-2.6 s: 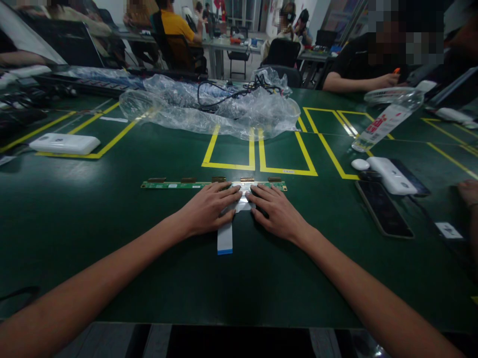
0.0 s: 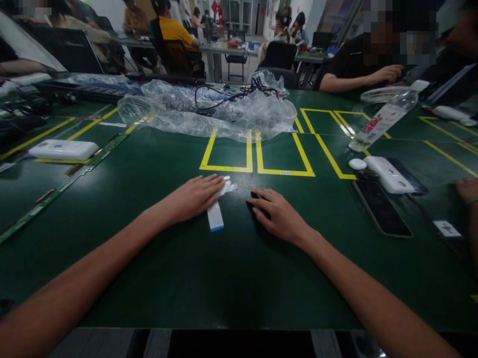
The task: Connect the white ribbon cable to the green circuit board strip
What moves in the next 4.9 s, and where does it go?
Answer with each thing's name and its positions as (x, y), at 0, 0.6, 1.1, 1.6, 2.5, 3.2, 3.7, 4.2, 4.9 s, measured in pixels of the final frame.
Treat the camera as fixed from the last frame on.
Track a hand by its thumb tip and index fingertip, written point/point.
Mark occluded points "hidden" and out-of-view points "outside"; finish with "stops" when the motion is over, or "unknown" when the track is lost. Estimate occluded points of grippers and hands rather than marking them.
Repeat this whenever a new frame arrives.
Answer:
green circuit board strip: (87, 168) (87, 168) (87, 168) (85, 178) (215, 189) (215, 187) (214, 187) (161, 172) (84, 171)
white ribbon cable: (215, 203) (229, 225) (230, 228) (230, 228) (228, 227) (220, 222) (219, 221) (189, 185) (124, 167)
left hand: (215, 196)/(224, 182) (230, 221)/(245, 208) (154, 160)/(144, 151) (136, 161)/(121, 162) (230, 216)/(242, 202) (225, 215)/(239, 199) (227, 211)/(239, 197) (193, 179)/(195, 168) (136, 157)/(121, 153)
right hand: (255, 210)/(246, 201) (261, 203)/(251, 191) (253, 212)/(245, 196) (252, 217)/(243, 200) (250, 219)/(241, 201) (247, 216)/(240, 199) (246, 212)/(239, 196) (252, 211)/(244, 194) (253, 214)/(245, 201)

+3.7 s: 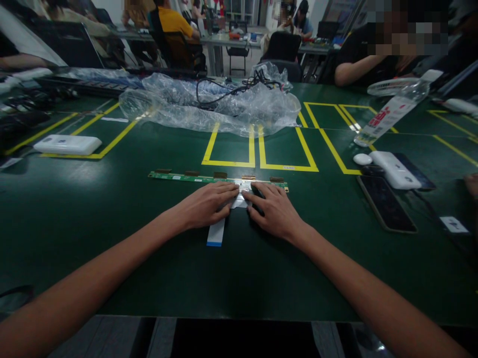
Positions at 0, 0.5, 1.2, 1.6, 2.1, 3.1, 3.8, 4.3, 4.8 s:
green circuit board strip: (217, 181) (164, 165) (88, 165) (90, 162) (90, 162) (98, 168) (217, 180) stops
white ribbon cable: (222, 216) (192, 180) (127, 162) (131, 160) (228, 216) (230, 219) (227, 218) (222, 217) (223, 216)
left hand: (230, 206)/(241, 192) (196, 173)/(197, 163) (139, 151)/(123, 148) (138, 151)/(125, 147) (236, 207)/(243, 190) (152, 157)/(153, 157) (233, 209)/(241, 185) stops
right hand: (249, 207)/(242, 191) (255, 205)/(247, 189) (256, 208)/(247, 196) (256, 208)/(247, 196) (253, 209)/(245, 192) (250, 216)/(241, 196) (246, 219)/(239, 195) (245, 213)/(236, 193) (249, 209)/(240, 186)

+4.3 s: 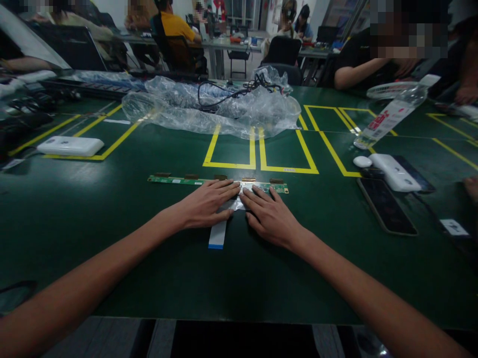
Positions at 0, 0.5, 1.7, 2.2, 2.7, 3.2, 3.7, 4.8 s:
left hand: (233, 211)/(242, 188) (235, 208)/(242, 187) (232, 209)/(245, 197) (230, 200)/(242, 193) (229, 205)/(242, 196) (229, 205)/(241, 195) (227, 203)/(241, 194) (234, 193)/(239, 194)
right hand: (246, 215)/(237, 194) (250, 211)/(241, 188) (257, 205)/(244, 196) (257, 201)/(245, 196) (257, 205)/(242, 196) (255, 206)/(243, 194) (255, 204)/(244, 194) (250, 191)/(247, 192)

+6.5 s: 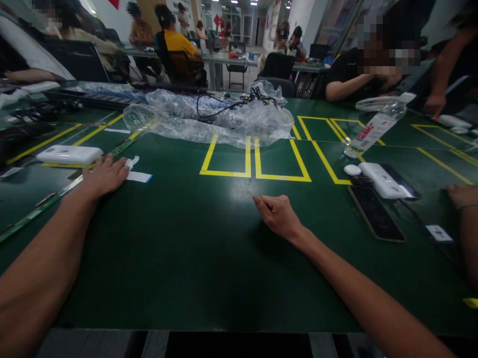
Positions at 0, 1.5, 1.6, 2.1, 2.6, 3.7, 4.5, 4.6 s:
white ribbon cable: (131, 173) (239, 247) (238, 251) (220, 237) (223, 242) (227, 245) (223, 252) (223, 252)
left hand: (131, 163)/(126, 158) (239, 223)/(236, 212) (237, 226)/(235, 213) (242, 219)/(238, 217) (242, 215)/(233, 225) (241, 219)/(233, 227) (243, 220)/(233, 230) (243, 221)/(234, 231)
right hand: (252, 198)/(269, 215) (250, 221)/(244, 203) (248, 223)/(243, 209) (245, 212)/(248, 211) (247, 211)/(246, 213) (248, 210)/(255, 221) (249, 212)/(251, 223) (248, 214)/(250, 223)

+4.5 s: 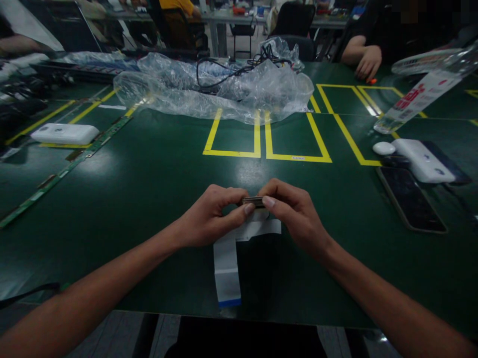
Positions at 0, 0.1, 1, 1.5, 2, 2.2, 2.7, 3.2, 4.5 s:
green circuit board strip: (84, 156) (84, 156) (84, 156) (84, 156) (84, 156) (84, 156) (73, 162) (219, 176) (217, 181)
white ribbon cable: (229, 247) (230, 246) (231, 245) (230, 245) (237, 239) (241, 231) (239, 230) (242, 223) (236, 220)
left hand: (254, 208)/(241, 219) (254, 209)/(243, 220) (253, 209)/(242, 219) (253, 209)/(242, 219) (201, 158)/(198, 158) (135, 140)/(121, 136) (130, 145)/(118, 147) (243, 203)/(250, 184) (235, 206)/(248, 192)
right hand: (262, 198)/(264, 211) (261, 200)/(263, 211) (261, 198)/(265, 213) (260, 196)/(265, 213) (255, 198)/(260, 205) (261, 192)/(265, 193) (250, 221)/(247, 199) (251, 217)/(248, 192) (254, 207)/(248, 189)

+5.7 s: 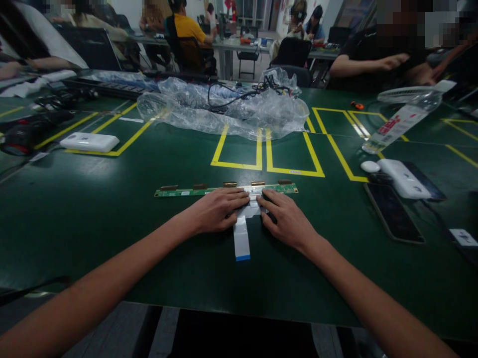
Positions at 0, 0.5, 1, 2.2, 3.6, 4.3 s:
green circuit board strip: (227, 191) (228, 190) (226, 189) (99, 164) (97, 169) (221, 187)
white ribbon cable: (242, 225) (242, 223) (241, 223) (147, 166) (235, 218) (234, 222)
left hand: (238, 212)/(252, 199) (238, 212)/(252, 199) (242, 210)/(252, 197) (149, 158)/(152, 152) (172, 163)/(175, 158) (242, 211)/(246, 192)
right hand: (263, 213)/(257, 197) (262, 212)/(256, 196) (261, 210)/(255, 193) (264, 206)/(256, 196) (254, 219)/(249, 198) (251, 223)/(248, 200)

